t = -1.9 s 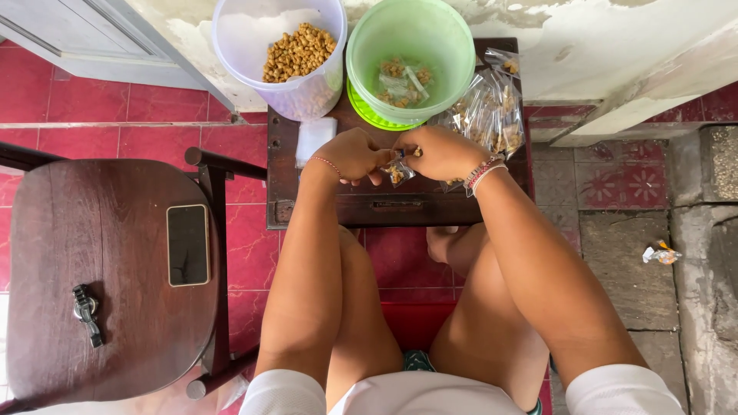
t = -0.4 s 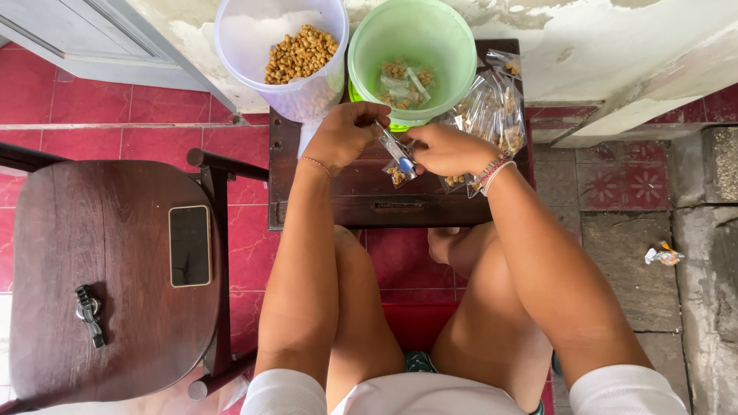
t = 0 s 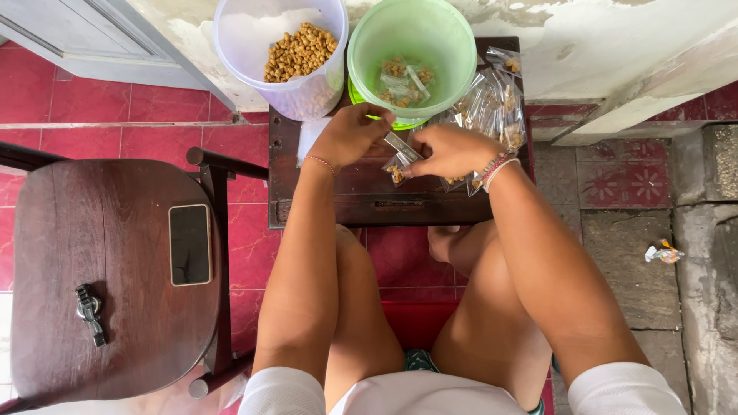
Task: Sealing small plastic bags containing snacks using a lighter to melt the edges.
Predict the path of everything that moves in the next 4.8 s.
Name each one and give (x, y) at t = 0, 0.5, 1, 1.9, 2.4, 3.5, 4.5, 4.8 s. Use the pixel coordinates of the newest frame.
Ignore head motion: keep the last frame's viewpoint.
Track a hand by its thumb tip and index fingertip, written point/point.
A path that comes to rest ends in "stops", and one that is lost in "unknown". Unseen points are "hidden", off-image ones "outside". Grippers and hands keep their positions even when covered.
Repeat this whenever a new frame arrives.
small metal stapler: (402, 148) (434, 104) (456, 88) (461, 69) (457, 74) (458, 75) (466, 78) (465, 76)
small clear snack bag: (397, 172) (401, 173) (394, 165) (431, 121) stops
left hand: (393, 122)/(390, 121) (407, 168)/(389, 163) (394, 161)/(394, 157) (431, 126)/(423, 113) (438, 125)/(427, 116) (439, 121)/(428, 105) (441, 130)/(433, 114) (440, 129)/(432, 114)
right hand: (403, 171)/(419, 161) (421, 122)/(429, 131) (442, 101)/(437, 108) (455, 52)/(435, 92) (473, 51)/(442, 93) (465, 48)/(450, 88) (445, 61)/(462, 95) (441, 62)/(463, 96)

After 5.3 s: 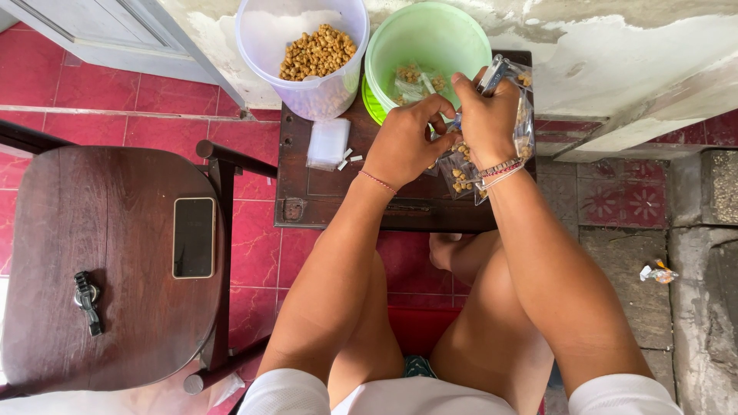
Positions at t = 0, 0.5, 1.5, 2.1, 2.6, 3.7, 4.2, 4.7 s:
small metal stapler: (482, 85) (477, 66) (457, 60) (430, 74) (436, 73) (459, 74) (467, 119) (462, 142)
small clear snack bag: (450, 128) (425, 108) (398, 104) (370, 75) (390, 72) (417, 91) hidden hidden
left hand: (454, 138)/(449, 121) (427, 119)/(433, 101) (387, 102)/(384, 91) (353, 73)/(355, 76) (375, 73)/(376, 71) (391, 83)/(391, 77) (392, 78)/(390, 111) (389, 107)/(381, 130)
right hand: (456, 76)/(482, 105) (448, 54)/(453, 82) (438, 44)/(422, 62) (405, 71)/(419, 92) (406, 75)/(404, 76) (440, 78)/(454, 47) (461, 120)/(462, 138) (458, 156)/(460, 157)

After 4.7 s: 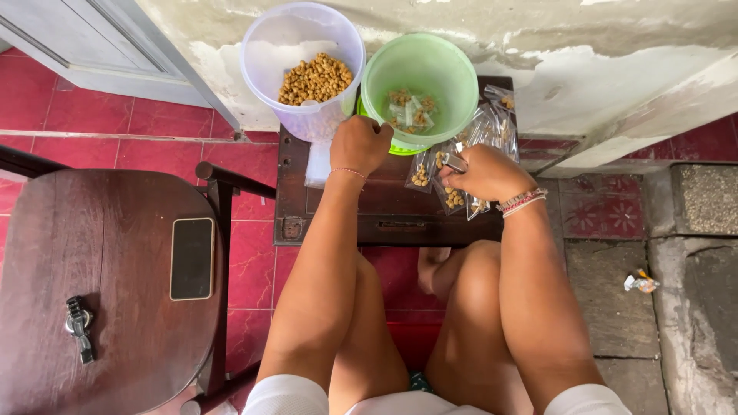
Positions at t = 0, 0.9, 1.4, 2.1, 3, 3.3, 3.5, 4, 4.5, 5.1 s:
small metal stapler: (454, 163) (466, 174) (484, 185) (466, 156) (496, 136) (495, 140) (497, 141) (494, 147) (498, 143) (484, 147)
small clear snack bag: hidden hidden hidden (438, 158) (441, 151) (441, 148) (437, 150) (438, 153) (434, 150) (430, 140)
left hand: (385, 131)/(378, 152) (486, 173)/(478, 168) (453, 223)/(441, 195) (426, 167)/(429, 162) (423, 127)/(429, 120) (425, 135)/(429, 125) (417, 140)/(419, 130) (411, 142)/(417, 136) stops
right hand: (451, 175)/(453, 176) (474, 196)/(480, 182) (482, 195)/(482, 194) (451, 160)/(447, 128) (460, 134)/(457, 129) (457, 136)/(459, 131) (457, 137)/(468, 127) (454, 139)/(455, 133) (454, 141)/(456, 128) (455, 136)/(449, 129)

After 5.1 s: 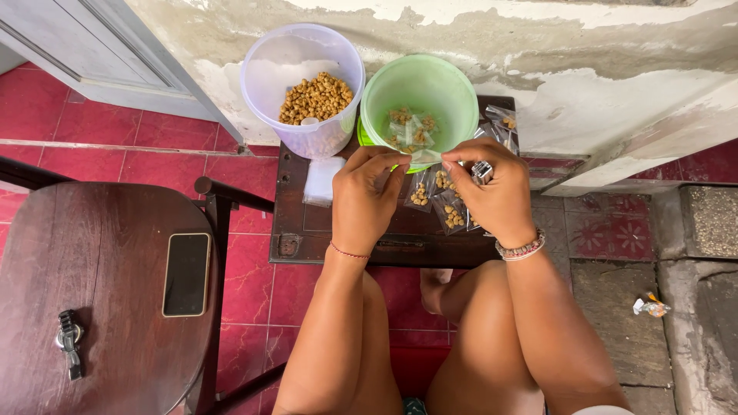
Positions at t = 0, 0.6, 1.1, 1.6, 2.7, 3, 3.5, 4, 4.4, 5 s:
small clear snack bag: (426, 164) (428, 177) (429, 179) (426, 180) (424, 179) (425, 183) (423, 184) (430, 178) stops
left hand: (403, 165)/(408, 156) (406, 170)/(405, 165) (404, 167)/(408, 165) (406, 172)/(410, 163) (404, 181)/(409, 175) (405, 175)/(414, 164) (404, 172)/(414, 165) (416, 173)/(416, 152) (431, 176)/(430, 170) (433, 176)/(431, 172)
right hand: (451, 160)/(445, 153) (449, 165)/(449, 158) (451, 165)/(450, 160) (446, 169)/(443, 154) (448, 172)/(440, 166) stops

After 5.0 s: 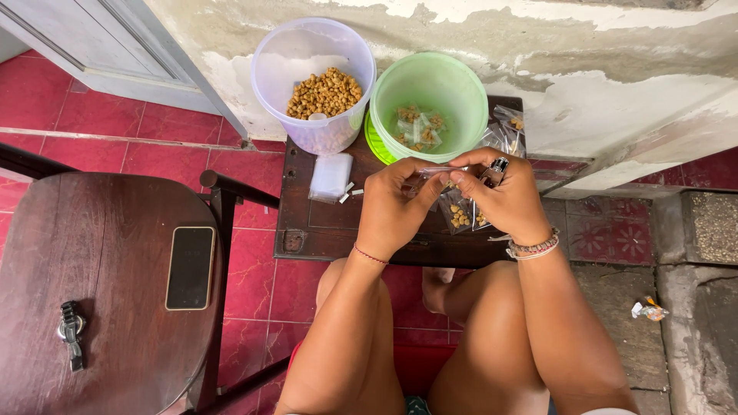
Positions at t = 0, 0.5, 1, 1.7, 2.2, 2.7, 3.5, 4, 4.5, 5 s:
small metal stapler: (496, 169) (502, 167) (499, 161) (495, 162) (509, 156) (507, 157) (521, 157) (516, 161) (514, 159) (502, 164)
small clear snack bag: (439, 178) (447, 178) (447, 177) (455, 182) (467, 184) (465, 186) (472, 187) (466, 186) stops
left hand: (446, 174)/(444, 170) (444, 172)/(442, 168) (437, 175)/(433, 170) (464, 178)/(460, 173) (476, 181)/(469, 175) (474, 184)/(469, 176) (491, 187)/(479, 175) (475, 183)/(470, 178) (463, 176)/(461, 176) (470, 182)/(467, 183)
right hand: (454, 173)/(455, 163) (459, 165)/(459, 165) (477, 155)/(463, 152) (532, 122)/(492, 150) (553, 127)/(501, 145) (553, 120)/(502, 146) (563, 121)/(516, 152) (561, 124)/(514, 153) (558, 126)/(508, 145) (539, 127)/(492, 151)

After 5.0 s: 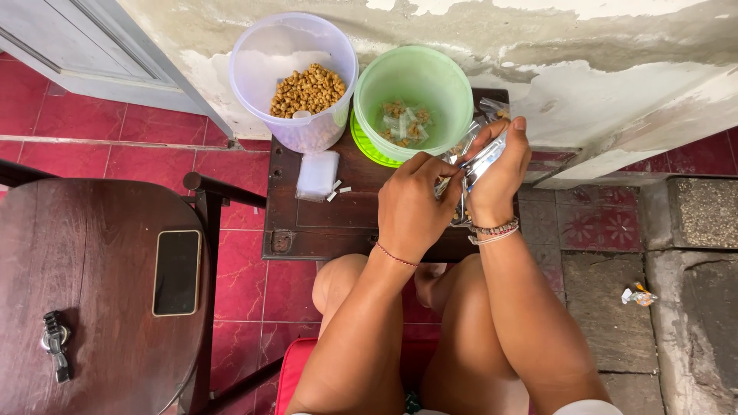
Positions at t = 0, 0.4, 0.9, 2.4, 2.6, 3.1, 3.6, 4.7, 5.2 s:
small metal stapler: (485, 158) (490, 158) (492, 160) (491, 160) (491, 160) (493, 160) (462, 146) (458, 125) (487, 169)
small clear snack bag: (450, 178) (451, 184) (450, 186) (448, 189) (447, 189) (450, 191) (426, 159) (409, 111) (408, 96)
left hand: (454, 177)/(451, 179) (461, 182)/(456, 183) (464, 184)/(458, 186) (464, 186)/(459, 188) (464, 186)/(460, 188) (464, 187)/(461, 188) (406, 148)/(408, 150) (399, 130)/(374, 114) (405, 139)/(391, 120)
right hand: (521, 119)/(476, 144) (524, 119)/(480, 149) (527, 121)/(483, 153) (528, 119)/(487, 155) (529, 118)/(489, 155) (531, 121)/(489, 157) (447, 138)/(439, 156) (444, 114)/(455, 95) (473, 178)/(475, 175)

